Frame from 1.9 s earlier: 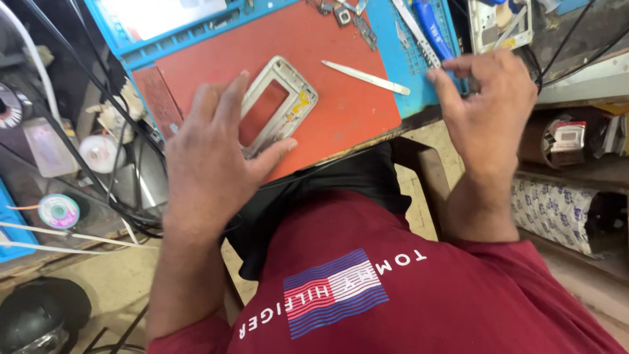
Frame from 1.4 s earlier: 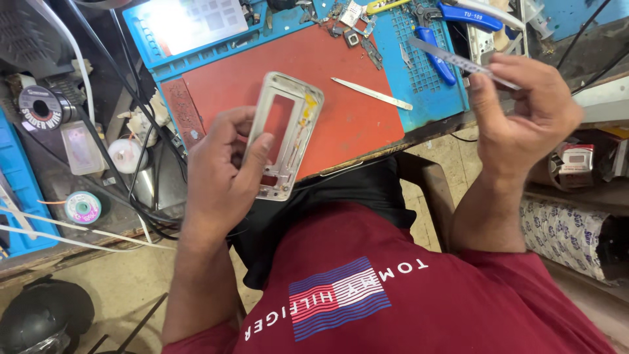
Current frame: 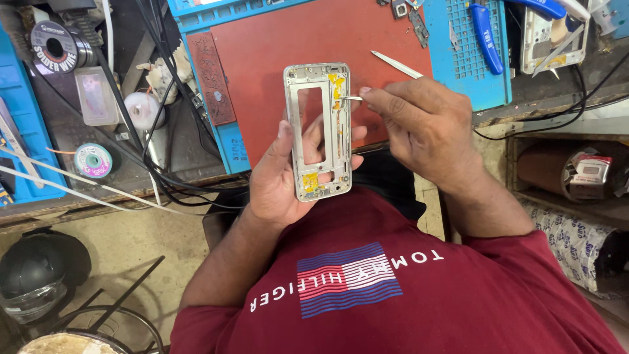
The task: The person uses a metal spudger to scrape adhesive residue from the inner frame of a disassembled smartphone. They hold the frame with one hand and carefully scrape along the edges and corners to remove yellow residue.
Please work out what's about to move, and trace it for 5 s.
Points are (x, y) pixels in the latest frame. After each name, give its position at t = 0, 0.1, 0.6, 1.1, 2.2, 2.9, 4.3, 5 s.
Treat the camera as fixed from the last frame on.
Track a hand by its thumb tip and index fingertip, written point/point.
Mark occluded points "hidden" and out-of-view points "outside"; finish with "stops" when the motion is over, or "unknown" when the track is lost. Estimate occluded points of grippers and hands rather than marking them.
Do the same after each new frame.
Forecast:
silver smartphone inner frame: (318, 132) (317, 130) (321, 143) (326, 142) (333, 144) (336, 145) (334, 140) (325, 120)
metal scalpel-like spudger: (378, 100) (376, 98) (380, 111) (377, 113) (384, 125) (393, 134) (385, 131) (385, 109)
thin adhesive strip: (340, 134) (338, 132) (340, 139) (345, 137) (352, 145) (356, 149) (353, 148) (346, 128)
left hand: (278, 125)/(310, 86) (278, 124)/(310, 84) (287, 132)/(307, 68) (296, 121)/(314, 63) (306, 134)/(318, 66) (313, 148)/(322, 73) (308, 136)/(317, 64) (296, 99)/(312, 32)
right hand: (380, 107)/(365, 91) (378, 105)/(362, 91) (396, 120)/(365, 100) (381, 124)/(365, 103) (377, 124)/(380, 122) (384, 137)/(387, 124) (389, 135)/(382, 123) (393, 128)/(374, 102)

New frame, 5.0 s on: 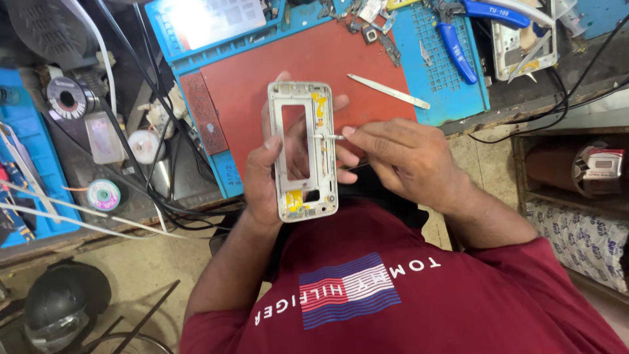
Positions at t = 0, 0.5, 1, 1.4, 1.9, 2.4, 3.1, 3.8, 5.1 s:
silver smartphone inner frame: (304, 151) (306, 149) (308, 150) (305, 151) (307, 150) (306, 146) (309, 138) stops
metal scalpel-like spudger: (356, 138) (355, 142) (360, 146) (358, 146) (365, 150) (361, 147) (362, 146) (365, 151) (359, 161)
left hand: (273, 138)/(285, 75) (278, 141)/(288, 77) (278, 141)/(289, 75) (277, 139)/(288, 73) (278, 136)/(295, 72) (275, 134)/(295, 70) (272, 128)/(295, 69) (276, 131)/(299, 71) (273, 133)/(298, 76)
right hand: (370, 151)/(347, 132) (373, 149)/(351, 136) (369, 148)/(360, 140) (374, 155)/(353, 137) (365, 155)/(351, 137) (362, 155)/(352, 138) (366, 151)/(356, 138) (362, 157)/(361, 144) (361, 165)/(356, 157)

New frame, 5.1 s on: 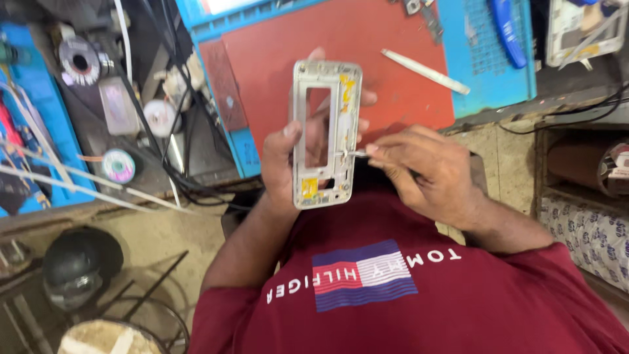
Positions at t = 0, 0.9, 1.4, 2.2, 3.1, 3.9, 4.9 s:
silver smartphone inner frame: (326, 135) (327, 129) (328, 130) (318, 116) (326, 75) stops
metal scalpel-like spudger: (374, 155) (376, 158) (375, 162) (391, 148) (384, 115) (379, 122) (379, 129)
thin adhesive strip: (345, 155) (347, 158) (346, 161) (365, 149) (352, 102) (345, 114) (345, 120)
left hand: (289, 125)/(316, 62) (294, 121)/(318, 56) (293, 123)/(317, 57) (284, 106)/(327, 61) (358, 114)/(343, 60) (337, 125)/(325, 84) (334, 125)/(323, 89)
right hand: (375, 160)/(371, 151) (372, 161)/(372, 151) (377, 167)/(368, 154) (386, 154)/(391, 142) (379, 116)/(372, 101) (367, 131)/(369, 110) (369, 131)/(365, 112)

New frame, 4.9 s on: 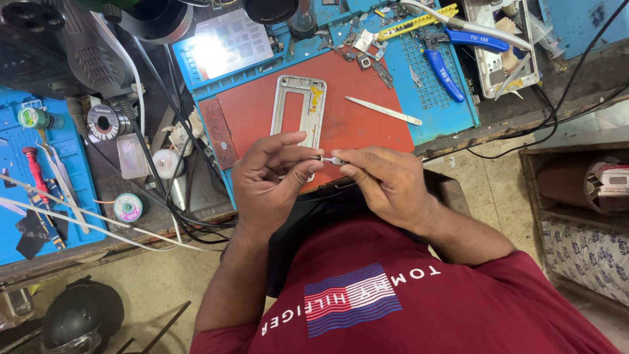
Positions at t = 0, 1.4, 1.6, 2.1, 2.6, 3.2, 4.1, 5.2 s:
metal scalpel-like spudger: (352, 164) (360, 178) (361, 178) (348, 178) (361, 163) (352, 160) (355, 160) (382, 186)
thin adhesive strip: (322, 159) (334, 160) (336, 161) (330, 171) (338, 157) (328, 161) (327, 163) (342, 185)
left hand: (313, 164)/(301, 136) (323, 161)/(295, 134) (324, 161)/(301, 136) (317, 172)/(294, 153) (317, 162)/(290, 148) (308, 171)/(285, 158) (300, 176)/(278, 165) (343, 193)/(332, 175)
right hand: (344, 167)/(338, 151) (367, 170)/(358, 187) (365, 173)/(358, 188) (353, 181)/(348, 171) (363, 175)/(362, 160) (351, 171)/(354, 160) (360, 171)/(357, 162) (348, 186)/(349, 177)

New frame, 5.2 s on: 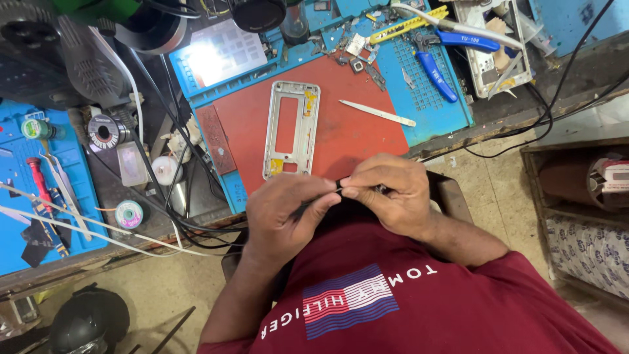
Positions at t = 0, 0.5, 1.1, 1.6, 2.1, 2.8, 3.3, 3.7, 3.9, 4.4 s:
metal scalpel-like spudger: (379, 189) (378, 191) (380, 197) (379, 200) (379, 200) (350, 170) (355, 178) (357, 185) (356, 195) (355, 196)
thin adhesive strip: (339, 189) (338, 192) (337, 197) (336, 200) (342, 201) hidden hidden hidden hidden hidden
left hand: (340, 197)/(329, 179) (335, 200)/(324, 191) (340, 210)/(336, 202) (337, 207)/(336, 197) (336, 207)/(332, 199) (326, 184)/(331, 167) (328, 187)/(333, 176) (335, 191)/(329, 181) (342, 199)/(334, 191) (340, 201)/(333, 190)
right hand: (346, 189)/(347, 181) (352, 197)/(354, 187) (350, 209)/(353, 201) (349, 205)/(349, 193) (350, 205)/(349, 196) (351, 176)/(340, 155) (348, 182)/(340, 168) (348, 191)/(344, 180) (350, 197)/(346, 190) (350, 200)/(342, 188)

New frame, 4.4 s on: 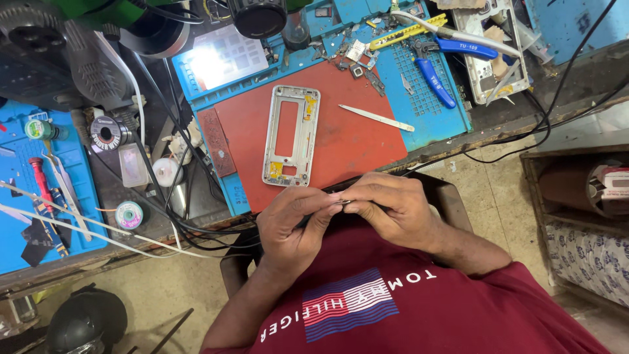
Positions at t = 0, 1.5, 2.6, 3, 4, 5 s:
metal scalpel-like spudger: (354, 203) (357, 192) (363, 197) stops
left hand: (339, 207)/(332, 197) (342, 198)/(337, 191) (346, 202)/(343, 193) (346, 202)/(345, 193) (344, 205)/(340, 198) (346, 208)/(341, 197)
right hand: (348, 206)/(341, 195) (355, 197)/(349, 188) (355, 202)/(355, 192) stops

